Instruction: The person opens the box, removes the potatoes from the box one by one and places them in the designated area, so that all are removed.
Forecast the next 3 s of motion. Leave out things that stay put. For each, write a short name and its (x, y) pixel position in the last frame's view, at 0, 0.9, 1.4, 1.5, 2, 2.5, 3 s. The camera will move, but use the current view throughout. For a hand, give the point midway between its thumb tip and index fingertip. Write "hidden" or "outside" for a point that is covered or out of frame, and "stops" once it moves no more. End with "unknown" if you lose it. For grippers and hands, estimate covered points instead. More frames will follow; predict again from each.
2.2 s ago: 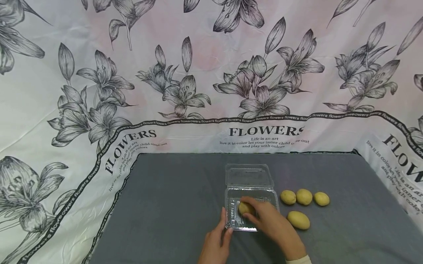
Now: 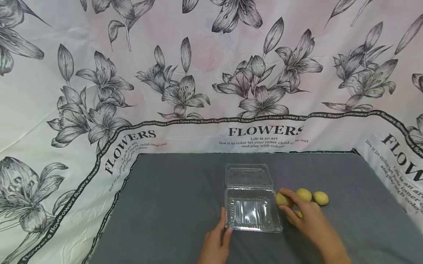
small yellow potato: (284, 199) (308, 204) (314, 211) (315, 211) (317, 215) stops
right hand: (283, 199) (306, 201) (312, 207) (313, 208) (314, 211) stops

